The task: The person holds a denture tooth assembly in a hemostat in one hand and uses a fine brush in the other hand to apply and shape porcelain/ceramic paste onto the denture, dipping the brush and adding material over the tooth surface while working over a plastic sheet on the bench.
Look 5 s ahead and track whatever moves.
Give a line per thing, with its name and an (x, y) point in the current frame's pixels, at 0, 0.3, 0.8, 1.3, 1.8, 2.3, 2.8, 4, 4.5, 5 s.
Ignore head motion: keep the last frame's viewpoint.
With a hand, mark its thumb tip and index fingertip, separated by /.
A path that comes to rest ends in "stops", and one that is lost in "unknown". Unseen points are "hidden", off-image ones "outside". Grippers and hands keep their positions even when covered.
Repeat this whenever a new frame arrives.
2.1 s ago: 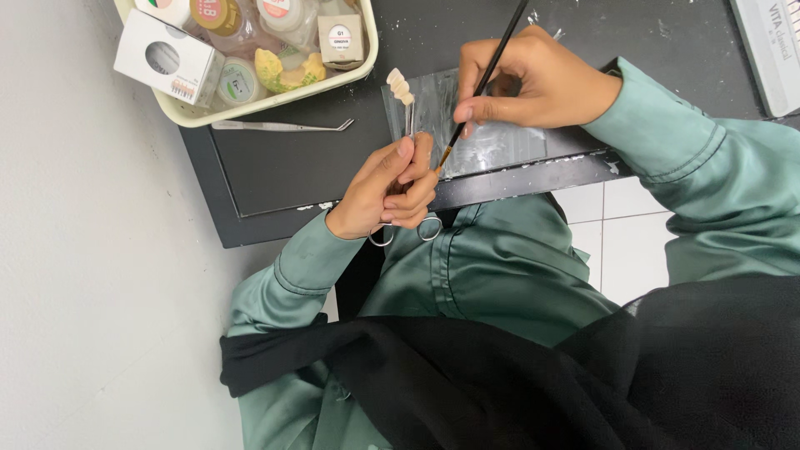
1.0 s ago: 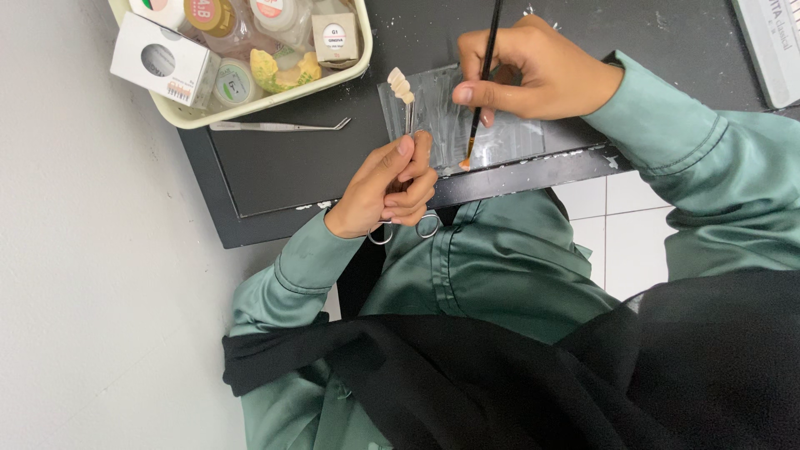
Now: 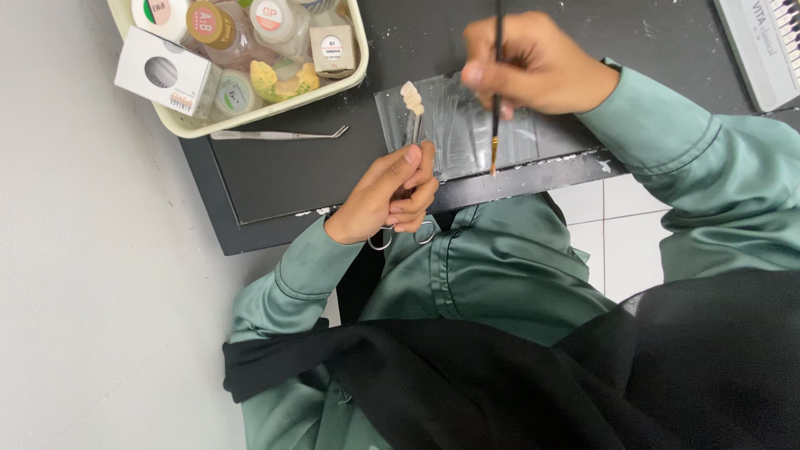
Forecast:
fine black brush with gold ferrule: (498, 77) (517, 65) (513, 60) (510, 53) (511, 50) (517, 48) (511, 51) (518, 41) (517, 48) (507, 43)
steel hemostat: (408, 183) (422, 188) (427, 187) (427, 185) (427, 185) (427, 185) (427, 184) (426, 183) (424, 183) (413, 184)
ivory denture tooth assembly: (411, 99) (434, 115) (429, 118) (426, 116) (427, 117) (426, 116) (424, 115) (424, 114) (421, 116) (405, 117)
left hand: (409, 146)/(407, 188) (423, 160)/(421, 200) (423, 164)/(439, 204) (421, 162)/(438, 203) (422, 162)/(437, 202) (421, 161)/(437, 202) (420, 161)/(437, 202) (419, 159)/(435, 200) (417, 159)/(434, 201) (406, 159)/(423, 200)
right hand: (474, 70)/(498, 82) (523, 16)/(527, 43) (510, 34)/(528, 40) (505, 30)/(523, 35) (500, 30)/(523, 33) (505, 39)/(524, 41) (496, 50)/(516, 39) (494, 46)/(522, 36) (491, 51)/(519, 34) (484, 42)/(511, 31)

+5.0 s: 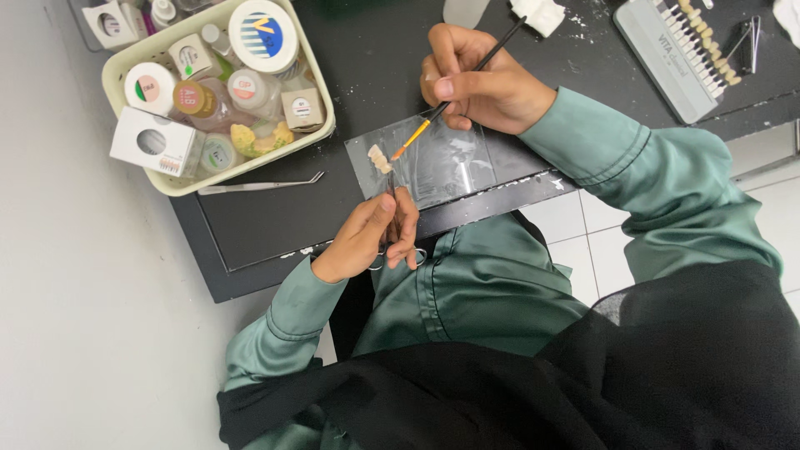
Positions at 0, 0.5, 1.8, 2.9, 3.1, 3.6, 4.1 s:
fine black brush with gold ferrule: (460, 87) (457, 90) (468, 86) (483, 91) stops
ivory denture tooth assembly: (379, 159) (378, 160) (389, 156) (395, 157) stops
right hand: (439, 89)/(462, 78) (438, 91)/(462, 80) (453, 86)/(476, 77) (452, 101)/(485, 86) stops

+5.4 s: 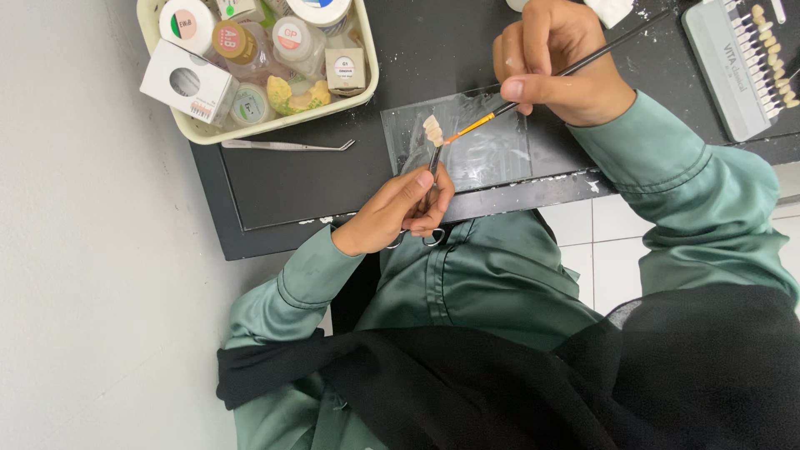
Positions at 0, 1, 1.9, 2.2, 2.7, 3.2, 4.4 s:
fine black brush with gold ferrule: (552, 79) (536, 69) (528, 76) (530, 63) (520, 82) (511, 96) (531, 76)
ivory denture tooth assembly: (432, 130) (413, 116) (417, 119) (417, 119) (417, 120) (417, 122) (420, 126)
left hand: (425, 172)/(439, 209) (410, 159)/(414, 198) (413, 160)/(418, 199) (413, 162)/(417, 200) (410, 161)/(417, 200) (412, 162)/(418, 203) (411, 168)/(428, 218)
right hand: (504, 89)/(551, 79) (483, 59)/(531, 82) (468, 86)/(513, 91) (474, 68)/(510, 76) (467, 90)/(501, 90) (459, 112)/(488, 114) (514, 82)/(540, 64)

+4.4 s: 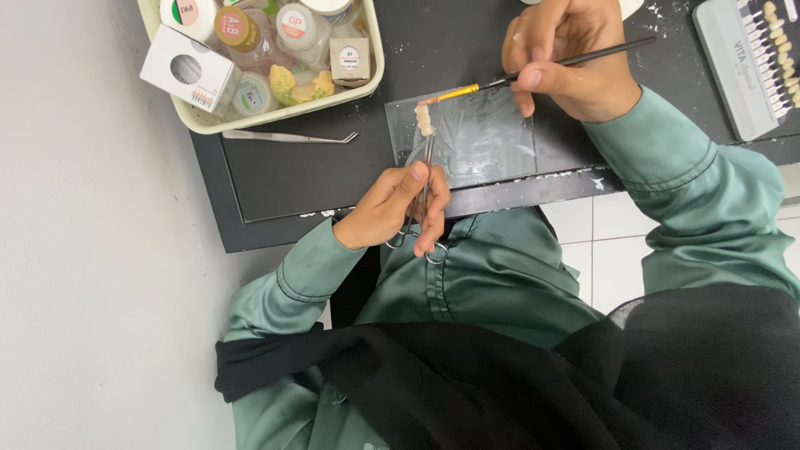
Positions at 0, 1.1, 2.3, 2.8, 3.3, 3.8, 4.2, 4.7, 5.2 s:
fine black brush with gold ferrule: (538, 71) (530, 80) (539, 79) (537, 52) (572, 125) (533, 108) (542, 102) (561, 107) (560, 117)
steel hemostat: (422, 198) (419, 196) (424, 194) (418, 184) (423, 209) (408, 198) (406, 197) (427, 203) (440, 208)
ivory denture tooth assembly: (424, 120) (413, 120) (424, 129) (415, 113) (432, 142) (410, 129) (409, 131) (444, 142) (464, 147)
left hand: (414, 162)/(430, 213) (405, 162)/(423, 214) (418, 169)/(424, 212) (412, 155)/(419, 196) (422, 183)/(429, 208) (406, 167)/(409, 193) (405, 174)/(407, 194) (430, 185)/(440, 202) (445, 192)/(455, 214)
right hand: (520, 77)/(547, 59) (503, 94)/(541, 74) (515, 90)/(547, 70) (529, 53)/(551, 45) (572, 130)/(588, 114) (525, 115)/(544, 107) (567, 95)/(543, 99) (577, 92)/(587, 94) (578, 102)/(581, 111)

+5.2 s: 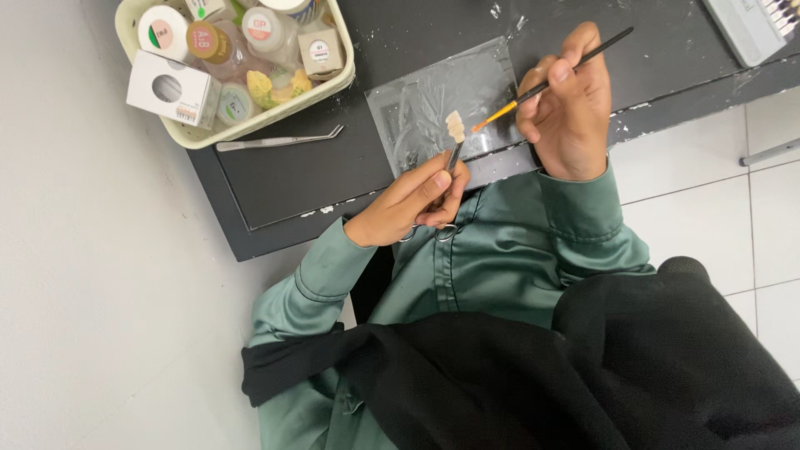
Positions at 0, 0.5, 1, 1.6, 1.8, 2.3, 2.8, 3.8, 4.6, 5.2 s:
fine black brush with gold ferrule: (551, 80) (539, 84) (540, 81) (553, 80) (549, 86) (545, 86) (548, 88) (573, 78) (549, 143) (549, 143)
ivory denture tooth assembly: (455, 126) (455, 128) (454, 129) (454, 131) (456, 132) (456, 133) (456, 134) (460, 142) (452, 111) (454, 112)
right hand: (566, 61)/(572, 70) (548, 70)/(557, 74) (547, 69)/(558, 72) (579, 58)/(570, 76) (577, 60)/(565, 83) (568, 58)/(563, 81) (573, 60)/(569, 78) (600, 62)/(593, 76) (531, 136)/(560, 131) (528, 136)/(558, 130)

